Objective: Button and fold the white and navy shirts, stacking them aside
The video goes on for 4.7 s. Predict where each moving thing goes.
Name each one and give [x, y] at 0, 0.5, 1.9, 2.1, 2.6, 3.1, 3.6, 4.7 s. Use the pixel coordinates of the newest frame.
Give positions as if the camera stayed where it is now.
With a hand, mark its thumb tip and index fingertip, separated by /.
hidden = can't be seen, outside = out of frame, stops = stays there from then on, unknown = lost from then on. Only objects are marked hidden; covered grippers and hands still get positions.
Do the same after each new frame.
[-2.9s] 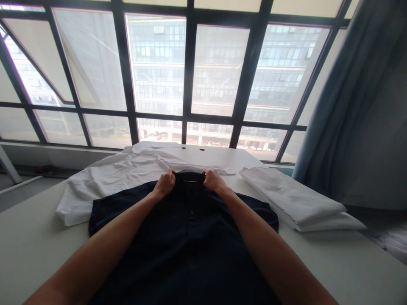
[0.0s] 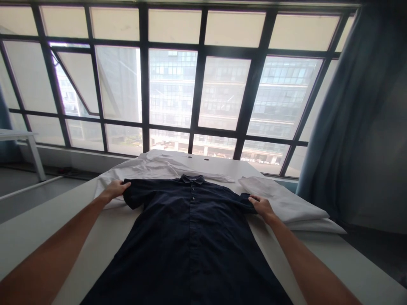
navy short-sleeved shirt: [191, 237] [191, 243] [189, 245] [188, 245] [186, 243] [189, 235] stops
left hand: [134, 183]/[130, 186] [180, 200]/[181, 192] [160, 202]/[164, 198] [156, 208]/[163, 200] [152, 195]/[162, 194] [176, 182]/[172, 185] [177, 179]/[173, 180] [186, 199]/[182, 191]
right hand: [250, 197]/[248, 195] [240, 191]/[242, 183] [203, 218]/[200, 213] [196, 215]/[191, 204] [192, 204]/[191, 208] [189, 211]/[187, 207] [191, 208]/[192, 202] [208, 202]/[214, 195]

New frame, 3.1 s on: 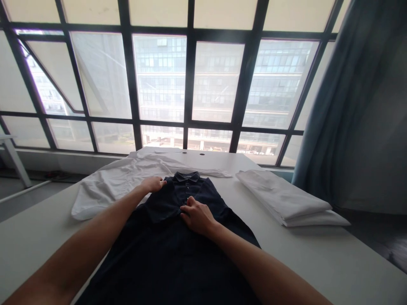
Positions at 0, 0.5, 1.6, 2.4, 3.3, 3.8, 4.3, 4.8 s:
navy short-sleeved shirt: [183, 241] [183, 240] [186, 239] [186, 258] [185, 244] [186, 228] [187, 260] [186, 269]
left hand: [167, 183]/[163, 186] [169, 179]/[165, 179] [179, 201]/[174, 191] [157, 211]/[154, 199] [168, 206]/[169, 195] [171, 196]/[170, 188] [161, 223]/[162, 206] [132, 248]/[114, 247]
right hand: [181, 216]/[180, 210] [184, 212]/[185, 204] [203, 202]/[209, 194] [221, 216]/[228, 202] [211, 210]/[213, 199] [208, 200]/[211, 191] [219, 224]/[222, 207] [242, 227]/[250, 231]

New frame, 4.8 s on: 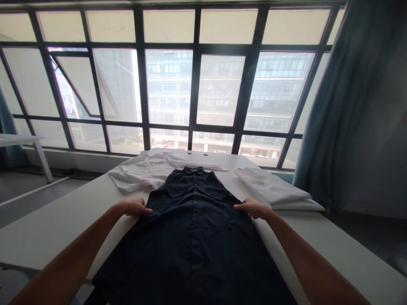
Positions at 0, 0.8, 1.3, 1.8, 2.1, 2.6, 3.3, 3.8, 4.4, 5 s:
navy short-sleeved shirt: [193, 230] [210, 229] [200, 226] [195, 229] [195, 231] [194, 227] [195, 215] [196, 210] [197, 203] [194, 204]
left hand: [156, 214]/[142, 213] [196, 230]/[201, 227] [186, 205]/[188, 194] [183, 221]/[188, 202] [182, 222]/[189, 203] [185, 215]/[189, 200] [191, 193]/[189, 185] [188, 181]/[184, 177] [189, 174]/[186, 170] [190, 180]/[187, 175]
right hand: [235, 206]/[241, 209] [232, 208]/[229, 206] [215, 209]/[216, 195] [190, 214]/[194, 206] [191, 223]/[195, 220] [190, 251]/[202, 258] [200, 275]/[207, 278] [170, 254]/[160, 230] [176, 224]/[168, 218] [198, 178]/[201, 173]

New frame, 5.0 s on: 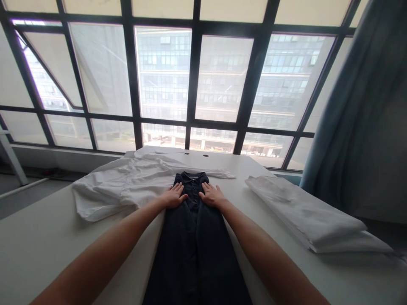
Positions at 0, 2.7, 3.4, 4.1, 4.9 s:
navy short-sleeved shirt: [193, 233] [198, 231] [196, 233] [206, 282] [205, 266]
left hand: [187, 196]/[183, 187] [182, 182]/[180, 190] [197, 267]/[198, 235] [177, 215]/[172, 210] [179, 202]/[174, 193]
right hand: [199, 194]/[202, 184] [218, 191]/[219, 198] [203, 259]/[209, 229] [219, 235]/[225, 219] [224, 201]/[226, 192]

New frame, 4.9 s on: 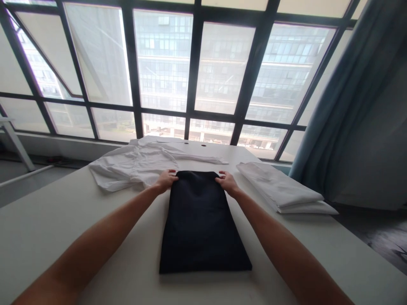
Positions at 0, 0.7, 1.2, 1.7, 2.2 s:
navy short-sleeved shirt: [200, 222] [202, 224] [205, 222] [200, 223] [212, 228]
left hand: [180, 178]/[177, 172] [189, 192]/[185, 181] [211, 255]/[216, 225] [188, 207]/[188, 195] [194, 212]/[192, 200]
right hand: [216, 178]/[219, 172] [202, 191]/[208, 183] [203, 191]/[209, 183] [209, 194]/[219, 196] [212, 189]/[212, 197]

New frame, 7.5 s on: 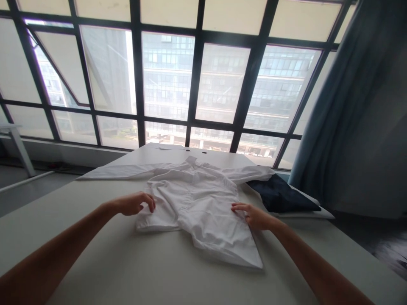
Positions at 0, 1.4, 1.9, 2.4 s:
white long-sleeved shirt: [196, 202] [196, 185] [202, 182] [197, 207]
left hand: [150, 213]/[153, 215] [145, 173]/[142, 177] [140, 167]/[140, 167] [92, 181]/[119, 184]
right hand: [245, 219]/[230, 210] [254, 191]/[257, 198] unknown

